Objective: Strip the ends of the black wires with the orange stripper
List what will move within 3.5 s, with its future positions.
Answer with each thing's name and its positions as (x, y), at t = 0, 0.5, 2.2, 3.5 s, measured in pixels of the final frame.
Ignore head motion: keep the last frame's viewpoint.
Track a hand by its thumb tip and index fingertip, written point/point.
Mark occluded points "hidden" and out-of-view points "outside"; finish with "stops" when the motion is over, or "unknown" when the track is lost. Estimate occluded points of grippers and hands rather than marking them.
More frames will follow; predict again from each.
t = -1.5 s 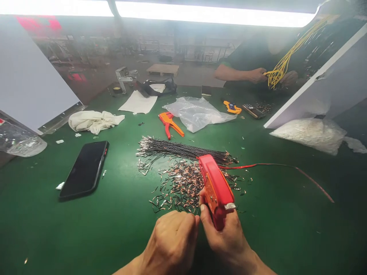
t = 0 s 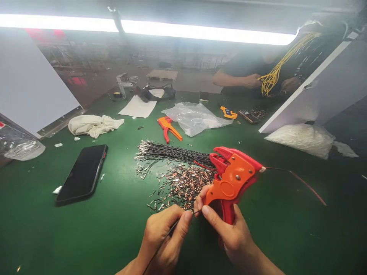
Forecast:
orange and red wire stripper: (231, 187) (235, 183) (186, 198) (169, 195)
single black wire: (169, 232) (159, 226) hidden hidden
left hand: (199, 215)/(198, 234) (181, 207)/(188, 222) (217, 237)/(215, 250) (184, 212)/(192, 226)
right hand: (213, 203)/(212, 201) (225, 206)/(220, 198) (208, 220)/(201, 190) unknown

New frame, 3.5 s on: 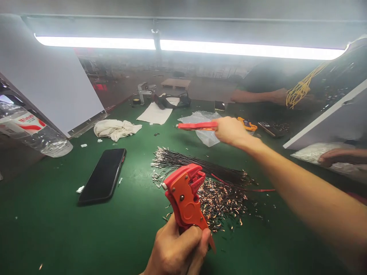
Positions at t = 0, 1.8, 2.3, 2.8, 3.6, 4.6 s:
orange and red wire stripper: (189, 208) (187, 205) (184, 201) (189, 208) (199, 213) (235, 212)
left hand: (207, 230)/(215, 248) (206, 227)/(210, 248) (206, 223)/(212, 240) (211, 230)/(215, 245) (238, 268)/outside (193, 217)/(200, 233)

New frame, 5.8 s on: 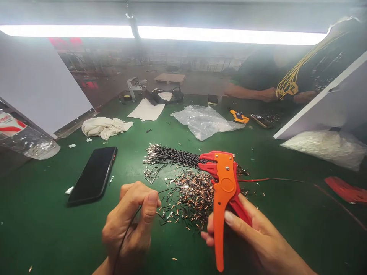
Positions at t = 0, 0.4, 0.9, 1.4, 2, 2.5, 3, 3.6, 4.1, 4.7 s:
orange and red wire stripper: (226, 191) (212, 198) (215, 195) (216, 190) (223, 197) (245, 185) (211, 213) (207, 213) (203, 219) (203, 215)
single black wire: (135, 215) (129, 217) (138, 235) hidden hidden hidden (145, 255) hidden hidden hidden
left hand: (163, 195)/(171, 212) (160, 193)/(169, 211) (170, 203)/(176, 221) (212, 243)/(217, 233) (232, 267)/outside (199, 222)/(200, 241) (176, 211)/(179, 240) (181, 217)/(182, 247) (188, 220)/(186, 253) (190, 218)/(189, 251)
right hand: (237, 212)/(225, 194) (235, 253)/(211, 216) outside/(214, 215) (247, 257)/(218, 209) (224, 267)/(212, 211) (254, 243)/(230, 198) (234, 267)/(200, 231) (224, 272)/(197, 244) outside/(185, 222) (232, 273)/(186, 242)

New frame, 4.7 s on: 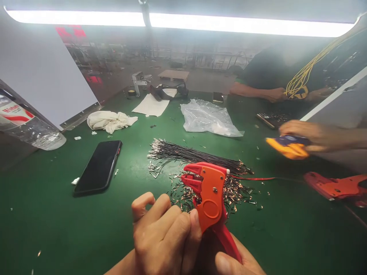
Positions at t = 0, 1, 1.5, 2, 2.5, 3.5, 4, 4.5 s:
orange and red wire stripper: (210, 209) (206, 213) (207, 209) (208, 204) (216, 195) (317, 163) (271, 196) (276, 208)
orange and red wire stripper: (337, 187) (337, 187) (337, 187) (337, 187) (337, 187) (337, 187) (337, 187) (333, 179)
single black wire: hidden (197, 213) (199, 214) (164, 205) (132, 196) (154, 188) (162, 186) (161, 187)
left hand: (196, 212)/(195, 244) (199, 218)/(197, 251) (197, 219)/(197, 253) (192, 214)/(193, 243) (162, 162)/(160, 176) unknown
right hand: (242, 266)/(192, 234) (224, 244)/(211, 262) unknown

